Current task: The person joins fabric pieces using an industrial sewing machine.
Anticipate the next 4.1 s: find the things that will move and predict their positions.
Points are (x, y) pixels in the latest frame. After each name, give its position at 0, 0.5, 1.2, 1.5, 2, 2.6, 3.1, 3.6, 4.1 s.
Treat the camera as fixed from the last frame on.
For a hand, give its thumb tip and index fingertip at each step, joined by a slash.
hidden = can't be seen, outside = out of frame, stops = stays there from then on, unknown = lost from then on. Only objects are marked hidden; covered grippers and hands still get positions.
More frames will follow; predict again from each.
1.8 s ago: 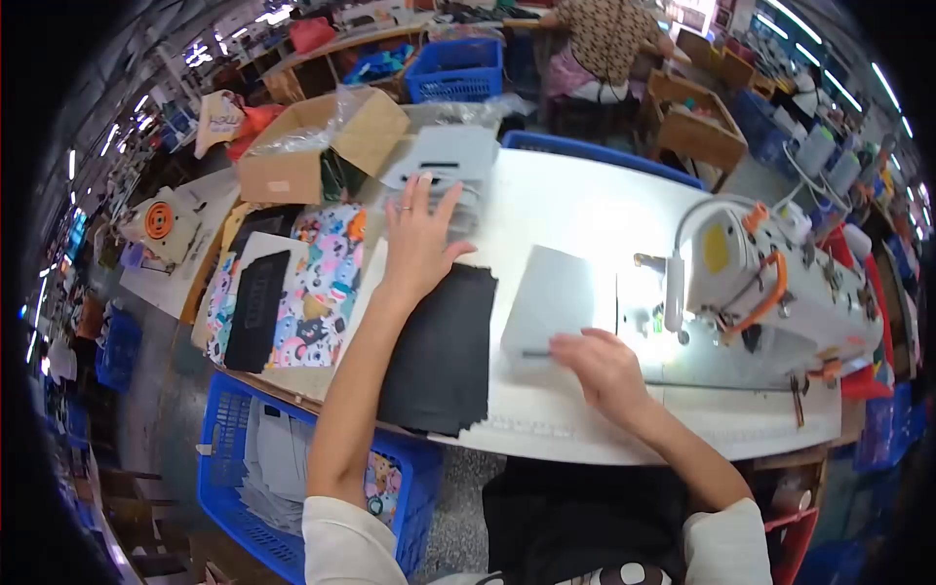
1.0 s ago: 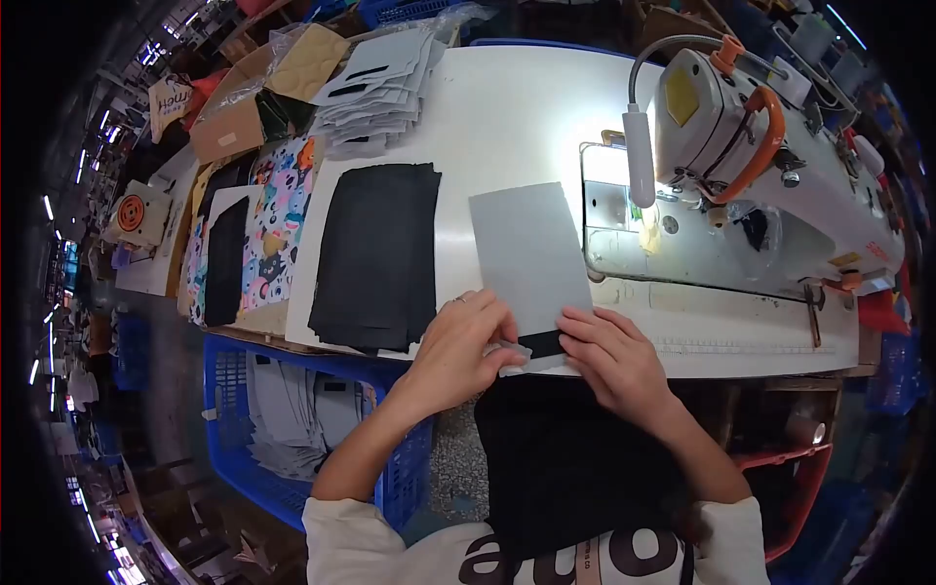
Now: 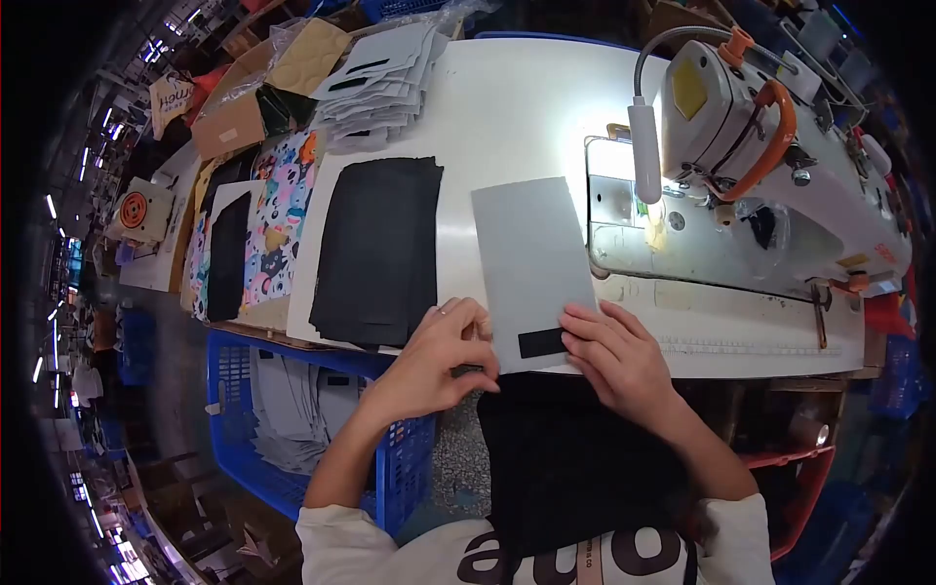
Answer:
gray fabric panel with black velcro patch: (534, 272) (537, 275) (535, 279) (536, 278) (463, 254) (463, 254) (463, 254) (563, 306) (621, 301)
narrow black fabric strip: hidden hidden hidden hidden hidden hidden (783, 542) (819, 484) (679, 328)
left hand: (504, 393)/(499, 360) (495, 359)/(481, 337) (498, 359)/(491, 334) (492, 353)/(488, 316) (554, 446)/(565, 426) (492, 321)/(487, 311) (583, 435)/(576, 406) (613, 290)/(601, 233) (704, 363)/(701, 360)
right hand: (578, 356)/(573, 345) (577, 356)/(572, 344) (576, 355)/(572, 341) (577, 358)/(574, 341) (589, 373)/(581, 350) (761, 486)/(767, 491) (784, 513)/(783, 505) (843, 497)/(841, 481) (737, 385)/(743, 374)

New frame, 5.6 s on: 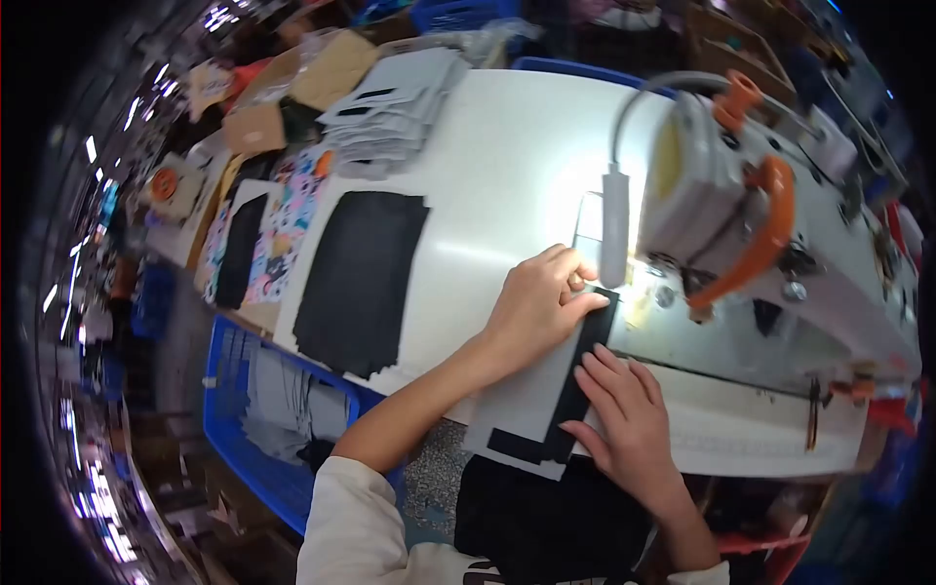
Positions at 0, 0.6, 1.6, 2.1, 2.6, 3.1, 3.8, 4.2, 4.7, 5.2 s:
gray fabric panel with black velcro patch: (538, 383) (505, 370) hidden hidden hidden hidden hidden hidden hidden hidden
narrow black fabric strip: (584, 374) (557, 365) hidden hidden hidden hidden hidden hidden hidden hidden
black rectangular fabric panel: (360, 281) (331, 293) (539, 362) (542, 368) (539, 366) (539, 366) (542, 363) (547, 356) (554, 343) (546, 352)
left hand: (566, 278)/(551, 269) (305, 249)/(286, 249) (498, 315)/(482, 318) (552, 290)/(543, 248) (582, 287)/(568, 265) (579, 284)/(574, 270) (585, 270)/(585, 260) (586, 265)/(579, 258) (587, 271)/(575, 261) (548, 455)/(561, 433)
right hand: (559, 418)/(560, 368) (557, 420)/(559, 366) (574, 423)/(583, 389) stops

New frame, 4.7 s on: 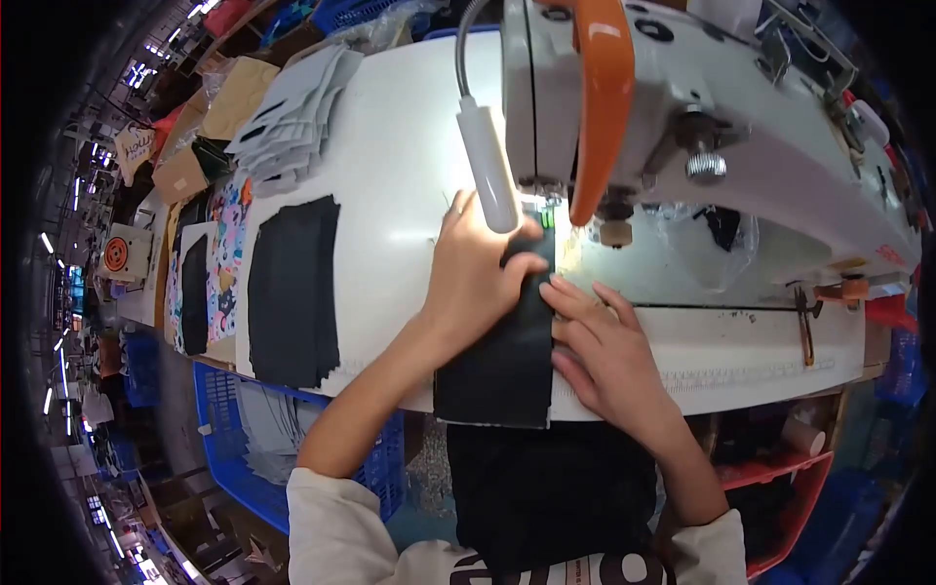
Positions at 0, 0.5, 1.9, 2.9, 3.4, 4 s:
left hand: (534, 244)/(519, 234) (523, 439)/(530, 415) (543, 297)/(535, 252) (528, 411)/(547, 389) (509, 410)/(534, 384) (522, 422)/(543, 392)
right hand: (560, 368)/(561, 349) (553, 364)/(554, 339) (794, 311)/(799, 297) (552, 440)/(552, 412) (554, 435)/(555, 416) (564, 428)/(565, 407)

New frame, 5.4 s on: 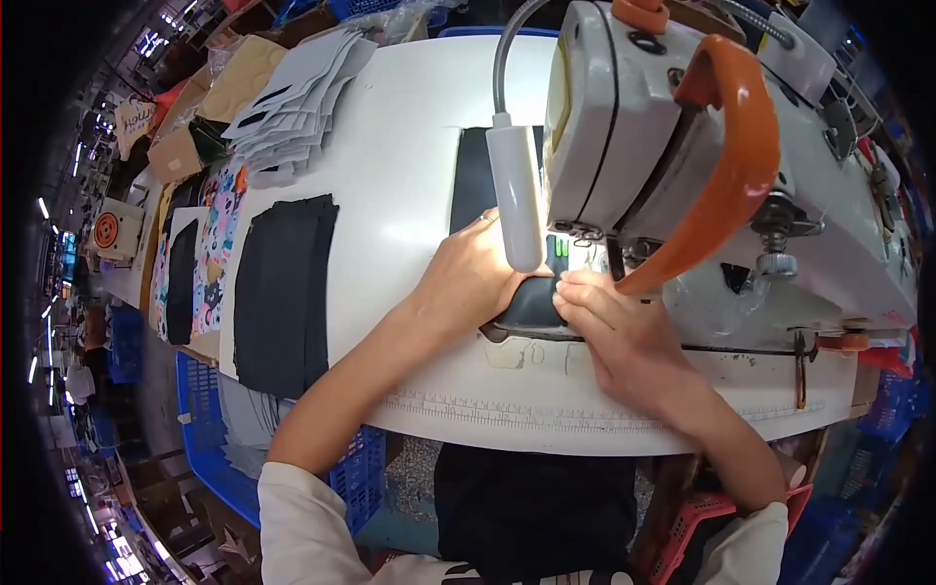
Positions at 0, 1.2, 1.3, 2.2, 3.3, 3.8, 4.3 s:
black rectangular fabric panel: (505, 227) (500, 168) (504, 170) (471, 293) (454, 298) (447, 299) (467, 299)
small black label with white logo: hidden hidden hidden hidden hidden (714, 262) (594, 332)
left hand: (533, 284)/(534, 247) (520, 267)/(543, 245) (522, 265)/(544, 244) (492, 317)/(481, 277) (541, 316)/(539, 304) (546, 314)/(536, 298) (583, 335)/(587, 317)
right hand: (581, 331)/(558, 303) (566, 329)/(562, 282) (566, 330)/(563, 283) (597, 324)/(596, 295) (601, 368)/(599, 349) (721, 262)/(727, 252) (620, 341)/(624, 335)

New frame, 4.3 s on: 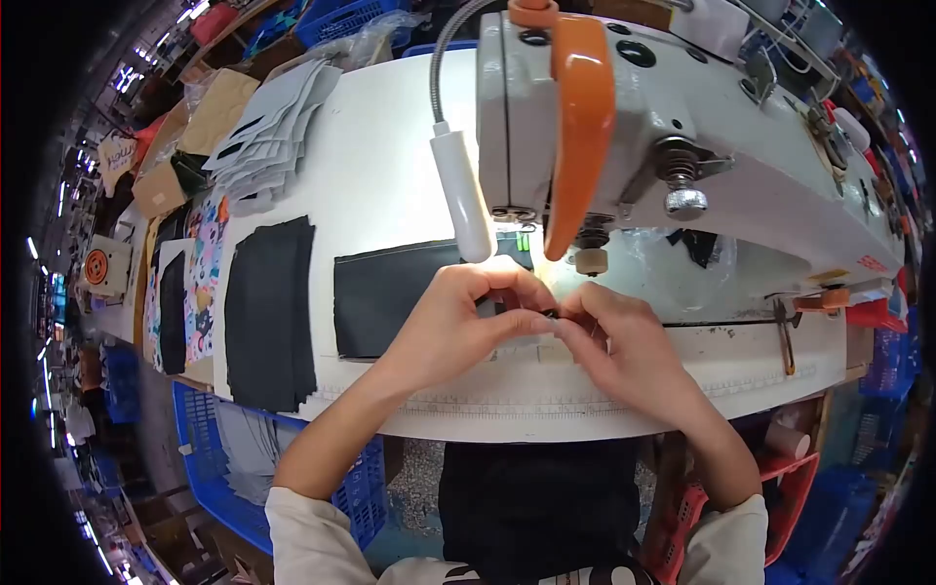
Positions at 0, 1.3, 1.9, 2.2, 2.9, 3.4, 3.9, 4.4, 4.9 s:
small black label with white logo: (550, 313) (513, 291) (513, 288) (502, 289) hidden hidden hidden hidden hidden
left hand: (538, 317)/(540, 299) (498, 286)/(494, 293) (501, 283)/(495, 286) (487, 284)/(478, 270) (476, 338)/(494, 299) (478, 322)/(506, 287) stops
right hand: (578, 320)/(581, 314) (531, 349)/(516, 322) stops

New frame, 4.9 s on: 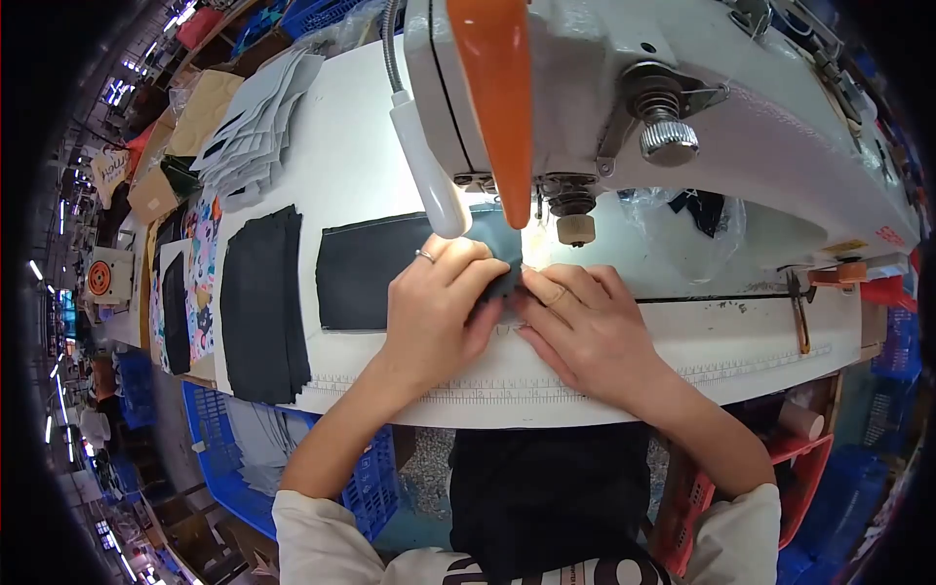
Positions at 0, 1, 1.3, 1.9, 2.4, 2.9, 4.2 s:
black rectangular fabric panel: (415, 266) (417, 270) (422, 270) (422, 268) (415, 272) (409, 264) (390, 213)
left hand: (480, 297)/(504, 267) (476, 313)/(506, 269) (472, 311)/(507, 272) (481, 328)/(512, 278) (482, 333)/(500, 299) (469, 332)/(496, 306) (475, 231)/(479, 213)
right hand: (530, 333)/(523, 299) (530, 331)/(530, 307) (530, 333)/(533, 309) (547, 322)/(541, 300) (540, 339)/(523, 319) (534, 343)/(519, 318) (715, 307)/(719, 276)

